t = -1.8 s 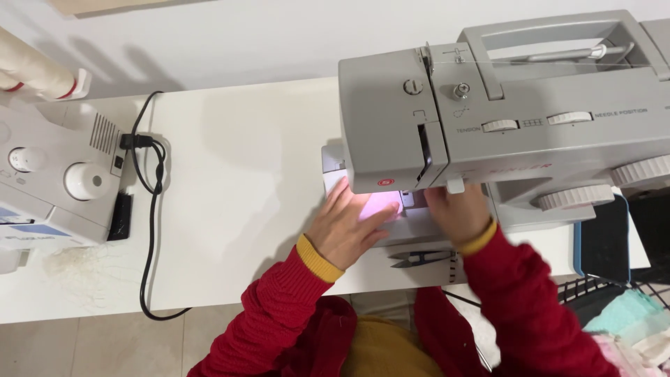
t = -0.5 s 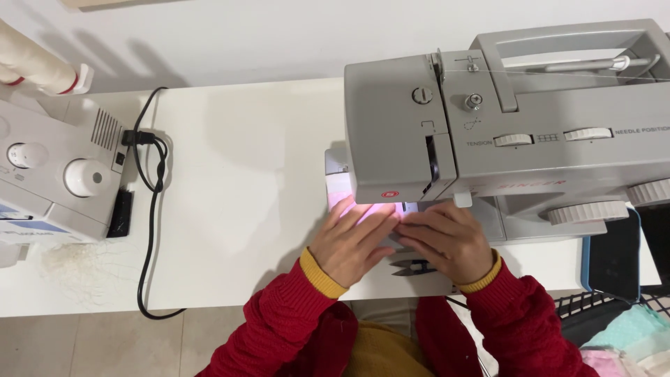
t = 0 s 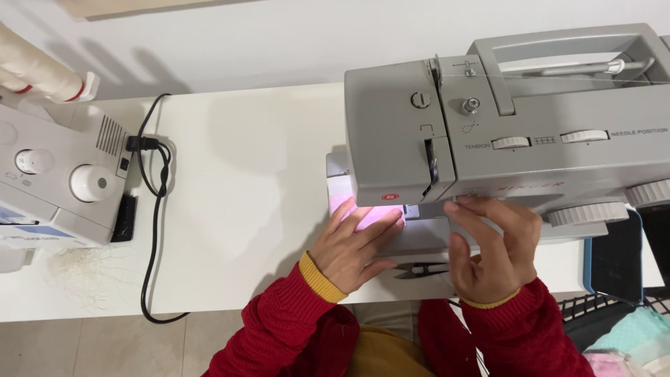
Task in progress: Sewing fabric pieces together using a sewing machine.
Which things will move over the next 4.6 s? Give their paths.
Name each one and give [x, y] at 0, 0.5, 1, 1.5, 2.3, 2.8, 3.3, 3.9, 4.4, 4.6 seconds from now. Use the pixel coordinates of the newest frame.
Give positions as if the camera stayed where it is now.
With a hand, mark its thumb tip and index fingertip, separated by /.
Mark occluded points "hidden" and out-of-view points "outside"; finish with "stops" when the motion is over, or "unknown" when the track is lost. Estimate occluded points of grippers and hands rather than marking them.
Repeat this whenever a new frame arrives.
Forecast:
pink and white fabric piece: [368, 212] [367, 214] [368, 215] [368, 213] [361, 209] [348, 193] [341, 178] stops
left hand: [393, 265]/[398, 221] [392, 263]/[397, 218] [395, 265]/[398, 223] [387, 267]/[387, 228] [384, 270]/[381, 218] [381, 259]/[379, 210] [380, 248]/[378, 204] [380, 240]/[368, 211] [379, 244]/[379, 205] [378, 247]/[380, 204]
right hand: [456, 227]/[449, 212] [484, 229]/[459, 210] [482, 228]/[456, 211] [418, 235]/[401, 218] [417, 231]/[400, 213] [419, 229]/[399, 208] [486, 234]/[465, 208] [476, 224]/[454, 212] [481, 228]/[454, 209] [484, 231]/[460, 205]

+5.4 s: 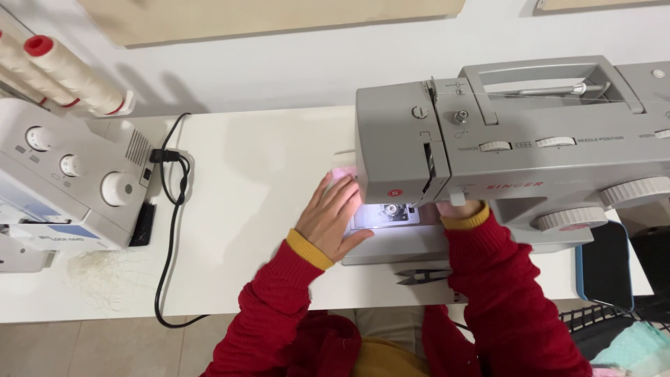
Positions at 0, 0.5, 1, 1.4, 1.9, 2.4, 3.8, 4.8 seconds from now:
pink and white fabric piece: [345, 177] [373, 224] [378, 224] [357, 234] [344, 247] [333, 271] [313, 268] [376, 327]
black thread snips: [423, 276] [423, 276] [420, 277] [433, 256] [357, 223] [342, 263] [276, 283] [404, 327]
left hand: [374, 232]/[359, 190] [360, 229]/[350, 207] [353, 192]/[349, 185] [341, 207]/[329, 198] [325, 238]/[308, 230] [321, 278]/[311, 255] [273, 312]/[275, 308] [335, 318]/[329, 285]
right hand: [455, 167]/[444, 154] [454, 188]/[448, 170] [432, 287]/[425, 272] [430, 255]/[435, 249] [365, 228]/[387, 225] [346, 265]/[346, 253] [291, 289]/[310, 284] [387, 316]/[384, 331]

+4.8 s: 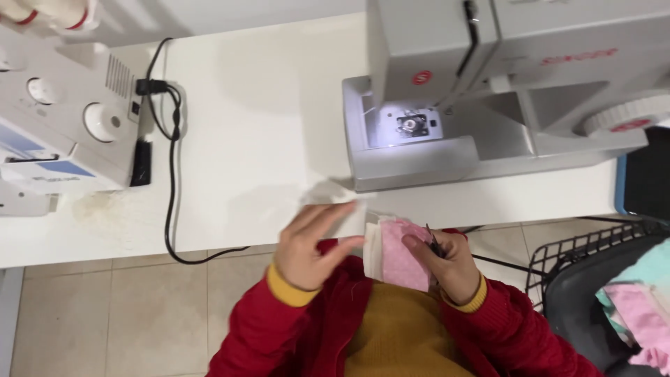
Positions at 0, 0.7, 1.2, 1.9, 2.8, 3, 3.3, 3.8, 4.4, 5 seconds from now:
pink and white fabric piece: [400, 252] [437, 253] [400, 218] [410, 150] [415, 150] [415, 147] [411, 146] [404, 139] [407, 136] [406, 128]
black thread snips: [435, 245] [474, 240] [470, 211] hidden hidden hidden hidden hidden [470, 174] [470, 174]
left hand: [360, 239]/[353, 205] [425, 226]/[420, 220] [383, 195]/[378, 182] [401, 130]/[391, 117] [354, 102]/[358, 92] [345, 98]/[355, 82] [298, 86]/[306, 80] [374, 133]/[376, 108] [403, 150]/[407, 110] [398, 144]/[410, 108]
right hand: [411, 241]/[408, 256] [449, 240]/[443, 253] [458, 213]/[469, 199] [424, 164]/[424, 138] [430, 155]/[427, 133] [426, 158]/[428, 129] [416, 158]/[422, 126] [411, 149]/[413, 124] [444, 126]/[445, 113] [465, 80]/[464, 60]

